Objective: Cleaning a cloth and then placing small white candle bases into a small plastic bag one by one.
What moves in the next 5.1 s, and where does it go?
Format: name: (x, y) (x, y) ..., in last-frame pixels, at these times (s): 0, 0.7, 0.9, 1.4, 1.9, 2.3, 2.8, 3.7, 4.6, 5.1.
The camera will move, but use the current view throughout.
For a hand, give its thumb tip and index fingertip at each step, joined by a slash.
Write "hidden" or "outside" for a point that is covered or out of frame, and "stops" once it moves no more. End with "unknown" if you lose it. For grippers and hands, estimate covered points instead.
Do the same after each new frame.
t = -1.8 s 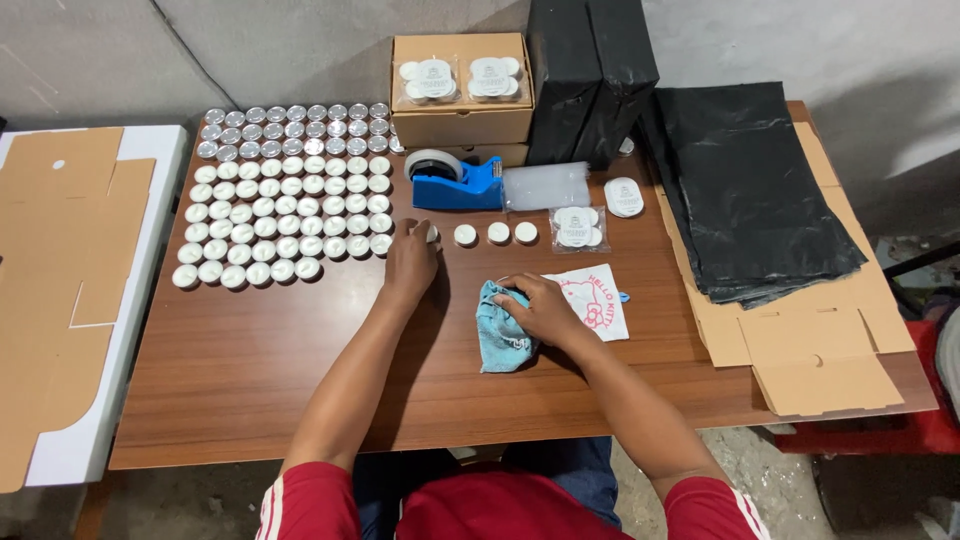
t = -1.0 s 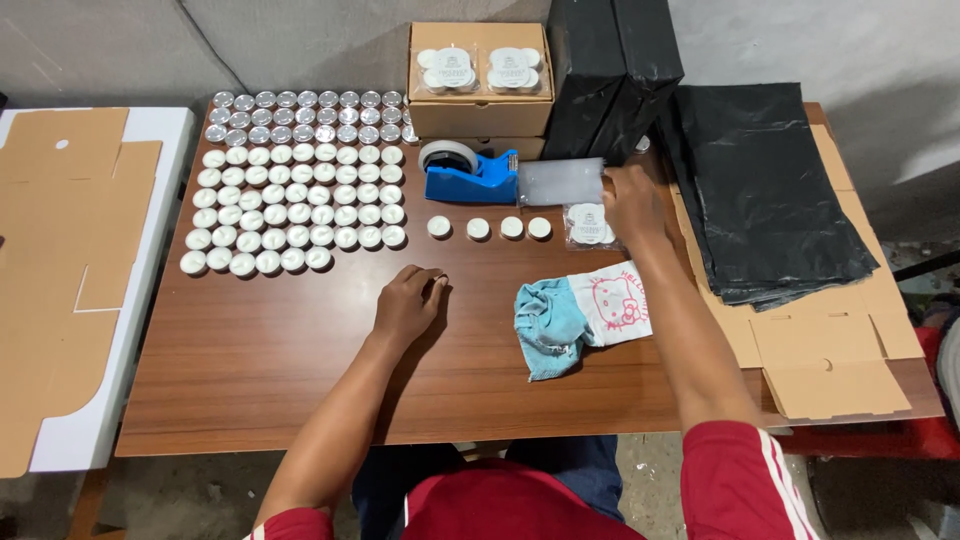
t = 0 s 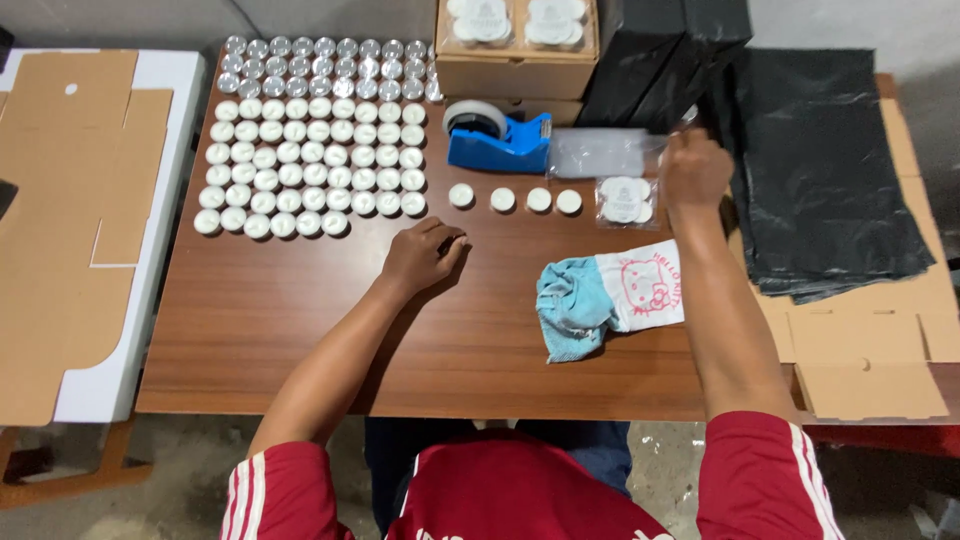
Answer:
small clear plastic bag: (622, 150) (695, 142) (644, 149) (506, 242) (510, 272) (497, 262) (496, 260) (501, 259) (506, 251) (505, 250)
white tealight candle: (569, 201) (569, 201) (569, 201) (569, 201) (569, 201) (569, 201) (569, 201) (569, 201) (571, 203) (542, 243)
left hand: (463, 239)/(460, 234) (462, 240)/(461, 234) (465, 240)/(461, 231) (469, 242)/(472, 231) (478, 255)/(485, 248) (475, 235)/(468, 219) (480, 235)/(478, 232) (499, 283)/(492, 220) stops
right hand: (678, 141)/(675, 146) (782, 156)/(781, 148) (704, 149)/(713, 155) (540, 227)/(537, 225) (522, 244)/(519, 244) (556, 250)/(571, 229) (516, 252)/(529, 228) (508, 252)/(499, 250) (558, 213)/(574, 191) (536, 258)/(536, 231)

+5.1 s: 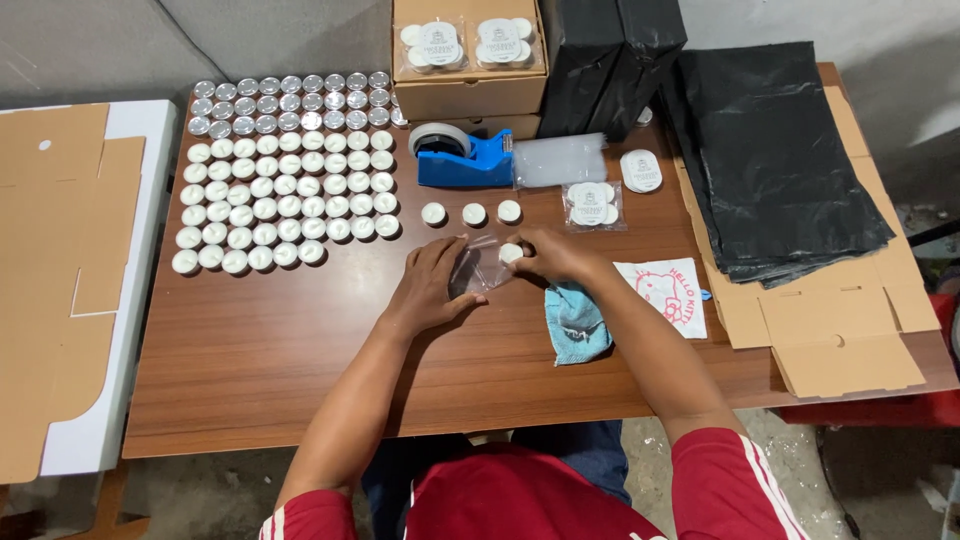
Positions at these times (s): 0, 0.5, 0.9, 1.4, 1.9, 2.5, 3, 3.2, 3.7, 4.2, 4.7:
white tealight candle: (510, 253) (485, 271) (485, 271) (485, 271) (485, 271) (485, 271) (485, 271) (485, 271) (485, 271) (485, 271) (468, 274)
white tealight candle: (509, 212) (509, 212) (510, 211) (511, 231) (499, 249) (465, 252) stops
white tealight candle: (474, 214) (474, 214) (474, 214) (474, 214) (474, 214) (474, 214) (475, 214) (481, 216) (509, 242) (501, 254) (491, 260)
right hand: (513, 271)/(511, 246) (512, 256)/(500, 255) (507, 226)/(515, 194) (505, 250)/(510, 226) (507, 257)/(507, 228) (513, 246)/(492, 209) (482, 229)/(471, 200) (489, 228)/(480, 206) (513, 255)/(510, 235) (514, 244)/(500, 237) (509, 248)/(493, 247)

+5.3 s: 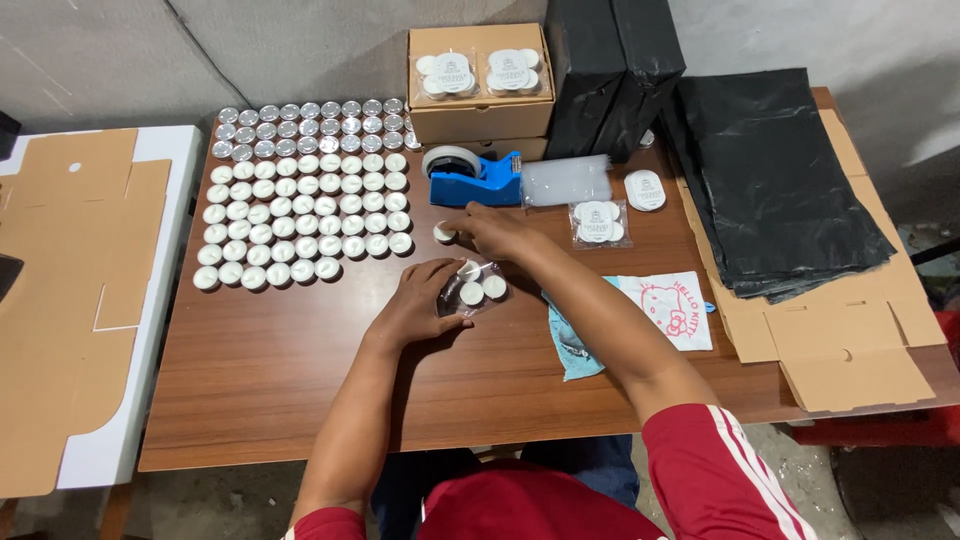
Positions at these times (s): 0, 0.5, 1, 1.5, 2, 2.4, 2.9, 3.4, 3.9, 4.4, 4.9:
small clear plastic bag: (475, 285) (473, 285) (489, 277) (490, 278) (488, 278) (496, 281) (500, 283) stops
white tealight candle: (444, 231) (507, 239) (508, 263) (495, 263) (488, 266) (487, 272) stops
left hand: (470, 325)/(464, 260) (471, 318)/(462, 260) (484, 313)/(474, 254) (485, 310)/(467, 257) (487, 310)/(467, 256) (494, 310)/(478, 257) stops
right hand: (466, 237)/(451, 233) (505, 250)/(508, 239) (512, 272)/(509, 242) (522, 264)/(511, 237) (519, 255)/(509, 237) (508, 230)/(507, 230) (512, 230)/(509, 230) (510, 229)/(505, 230) (516, 237)/(511, 231) (668, 182)/(677, 179) (650, 191)/(667, 185)

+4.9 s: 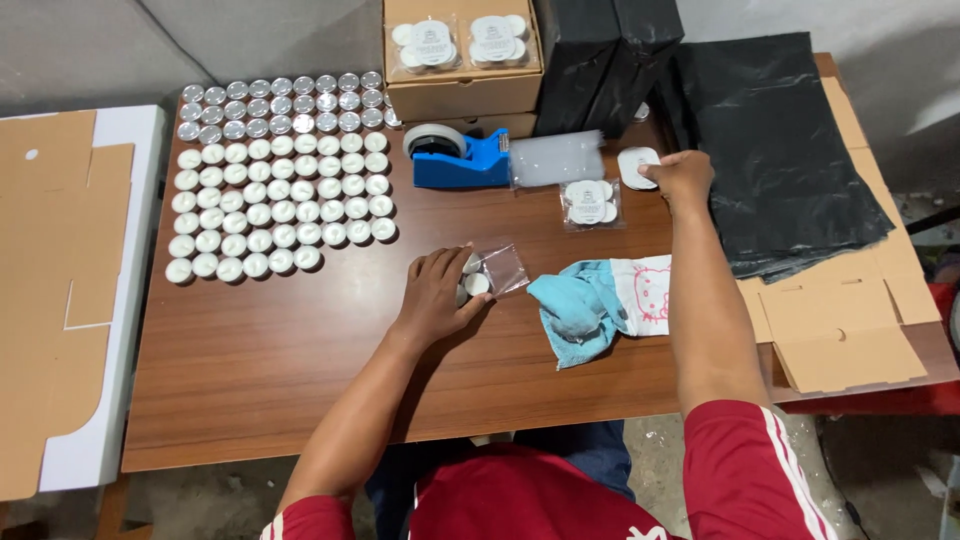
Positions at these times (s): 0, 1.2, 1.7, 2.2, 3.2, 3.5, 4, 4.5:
white printed paper label: (639, 166) (526, 249) (494, 261) (486, 270) (479, 277) stops
right hand: (646, 170)/(662, 164) (542, 245)/(539, 223) (517, 254)/(513, 246) (498, 268)/(499, 254) (514, 239)/(519, 246) (507, 259)/(502, 251) (502, 261)/(494, 245) (503, 262)/(492, 247)

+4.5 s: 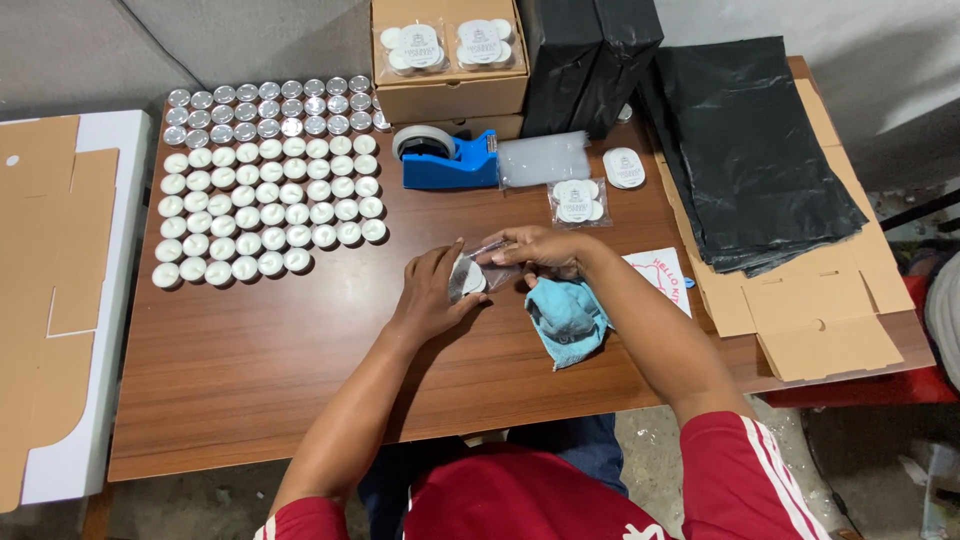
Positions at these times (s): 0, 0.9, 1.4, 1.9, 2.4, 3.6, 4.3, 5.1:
small clear plastic bag: (483, 270) (485, 262) (465, 273) (468, 268) (481, 249) (478, 268) stops
left hand: (485, 298)/(459, 240) (487, 292)/(459, 242) (441, 255)/(425, 243) (436, 243)/(441, 246) (451, 231)/(450, 233) (453, 287)/(451, 282) (461, 276)/(458, 258) (461, 276)/(456, 258)
right hand: (492, 260)/(481, 246) (516, 230)/(515, 212) (485, 246)/(491, 252) (494, 239)/(492, 239) (512, 223)/(506, 223) (506, 264)/(501, 273) (501, 264)/(499, 264) (499, 266)/(499, 264)

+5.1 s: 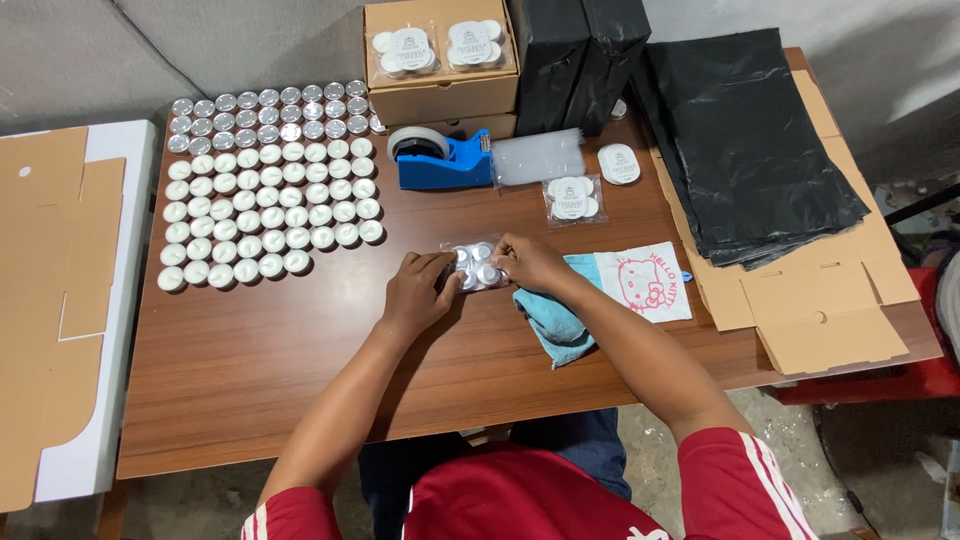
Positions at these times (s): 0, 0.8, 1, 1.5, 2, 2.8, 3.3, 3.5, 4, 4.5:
piece of clear tape: hidden hidden hidden hidden hidden (475, 141) (487, 143) (491, 144) (493, 173) (470, 256)
left hand: (458, 275)/(453, 257) (458, 277)/(464, 276) stops
right hand: (495, 264)/(496, 263) (499, 262)/(499, 260) (501, 260)/(501, 255) (506, 223)/(502, 222) (478, 140)/(480, 143) (497, 135)/(496, 142) (504, 146)/(505, 145) (504, 141)/(503, 144) (493, 169)/(493, 174) (474, 255)/(469, 253)

